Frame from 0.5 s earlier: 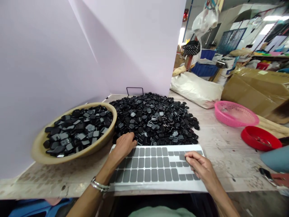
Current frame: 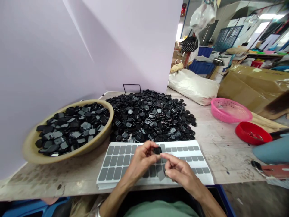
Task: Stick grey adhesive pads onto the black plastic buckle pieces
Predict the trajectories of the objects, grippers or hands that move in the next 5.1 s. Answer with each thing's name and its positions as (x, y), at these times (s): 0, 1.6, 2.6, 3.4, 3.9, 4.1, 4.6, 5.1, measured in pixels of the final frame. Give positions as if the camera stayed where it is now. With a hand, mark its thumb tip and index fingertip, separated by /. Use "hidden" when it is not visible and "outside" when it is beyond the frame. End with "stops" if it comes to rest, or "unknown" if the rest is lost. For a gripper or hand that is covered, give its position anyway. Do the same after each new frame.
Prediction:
black plastic buckle piece: (158, 150) (162, 162) hidden hidden hidden hidden hidden hidden
grey adhesive pad: (161, 175) (162, 161) hidden hidden hidden hidden hidden hidden
black plastic buckle piece: hidden hidden hidden hidden hidden (141, 135) (161, 162) (164, 165)
grey adhesive pad: hidden hidden hidden (181, 158) (181, 159) (176, 161) (168, 161) (164, 164)
left hand: (160, 156)/(158, 148) (171, 171)/(166, 158) (165, 182)/(173, 182) (94, 122)/(90, 114) (138, 138)/(139, 137) (141, 135)/(140, 138) (168, 170)/(164, 158) (170, 174)/(167, 160)
right hand: (167, 170)/(159, 155) (172, 164)/(165, 160) (180, 165)/(180, 170) (186, 156)/(183, 158) (186, 160)/(183, 159) (180, 160)/(178, 159) (178, 164)/(172, 163) (175, 166)/(169, 165)

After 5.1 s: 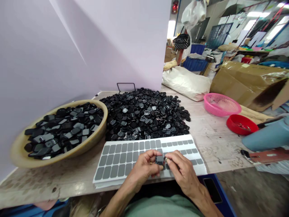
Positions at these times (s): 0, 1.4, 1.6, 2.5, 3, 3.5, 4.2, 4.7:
black plastic buckle piece: (159, 160) (158, 159) (149, 152) hidden hidden hidden hidden hidden
grey adhesive pad: hidden hidden hidden hidden (172, 148) (170, 154) (155, 179) (159, 155)
left hand: (165, 167)/(162, 155) (161, 157)/(161, 158) (151, 152)/(153, 152) (157, 169)/(160, 173) (95, 117)/(92, 109) (125, 124)/(126, 126) (158, 166)/(159, 151) (161, 163)/(157, 153)
right hand: (171, 160)/(164, 159) (167, 161)/(160, 161) (175, 153)/(170, 152) (163, 149)/(165, 154) (175, 148)/(173, 149) (174, 152)/(173, 154) (161, 174)/(151, 157) (168, 156)/(162, 151)

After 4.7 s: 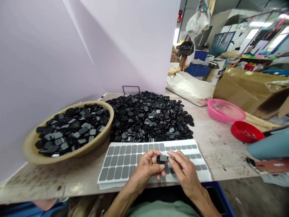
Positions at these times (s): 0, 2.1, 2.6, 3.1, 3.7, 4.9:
black plastic buckle piece: hidden hidden hidden hidden (152, 152) (160, 160)
grey adhesive pad: hidden hidden (171, 148) (175, 151) (152, 174) (160, 159)
right hand: (173, 160)/(167, 154) (168, 144)/(167, 147) (175, 148)/(174, 151) (179, 152)/(177, 153) (158, 167)/(153, 153) (169, 161)/(162, 158)

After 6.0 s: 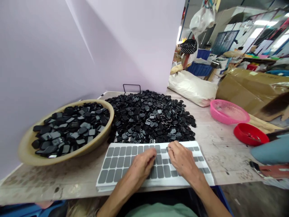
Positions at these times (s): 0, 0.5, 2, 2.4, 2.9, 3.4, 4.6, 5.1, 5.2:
grey adhesive pad: hidden hidden (168, 153) (156, 176) (163, 176) (164, 160) hidden hidden hidden
left hand: (153, 157)/(156, 160) (155, 163)/(159, 167) (142, 137)/(147, 137) (161, 156)/(159, 155) (164, 170)/(160, 156) (165, 170)/(165, 157) (151, 153)/(153, 152) (158, 170)/(163, 175) (157, 170)/(163, 175)
right hand: (172, 149)/(170, 151) (163, 147)/(163, 150) (174, 154)/(171, 156) (163, 172)/(155, 156) (165, 172)/(159, 162) (173, 161)/(167, 157) (179, 157)/(175, 158) (167, 157)/(165, 160) (166, 157)/(165, 159)

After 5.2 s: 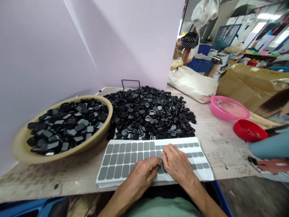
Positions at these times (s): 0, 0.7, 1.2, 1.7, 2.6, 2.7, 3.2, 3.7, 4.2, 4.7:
black plastic buckle piece: hidden hidden hidden hidden (154, 147) (158, 151) (161, 158) (163, 161) (162, 160) (159, 157)
grey adhesive pad: hidden (166, 151) (167, 153) (171, 158) (161, 170) (157, 172) (168, 170) (164, 160) (162, 159) (159, 156)
left hand: (157, 167)/(163, 171) (96, 118)/(99, 111) (129, 130)/(133, 130) (129, 127)/(131, 127) (151, 144)/(154, 149) (157, 151)/(160, 153) (168, 165)/(164, 153) (170, 169)/(164, 156) (169, 167)/(163, 156) (160, 152)/(160, 153)
right hand: (166, 153)/(165, 156) (169, 152)/(169, 154) (172, 155)/(170, 156) (177, 160)/(174, 159) (167, 168)/(161, 150) (165, 170)/(158, 151) (173, 171)/(164, 157) (173, 164)/(168, 159) (171, 163)/(165, 160) (167, 159)/(160, 156)

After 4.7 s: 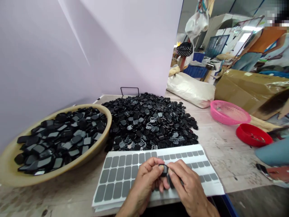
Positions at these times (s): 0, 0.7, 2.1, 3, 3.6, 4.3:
black plastic buckle piece: (163, 170) (144, 156) hidden hidden hidden hidden
grey adhesive pad: hidden hidden (177, 169) (176, 163) (169, 185) (167, 169)
left hand: (165, 165)/(164, 165) (149, 158)/(149, 158) (151, 178)/(161, 175) (128, 127)/(129, 127) (171, 175)/(169, 162) (174, 178)/(169, 165)
right hand: (173, 172)/(165, 168) (180, 159)/(175, 159) (181, 166)/(184, 173) (183, 162)/(180, 166) (175, 181)/(164, 171) (177, 170)/(170, 167)

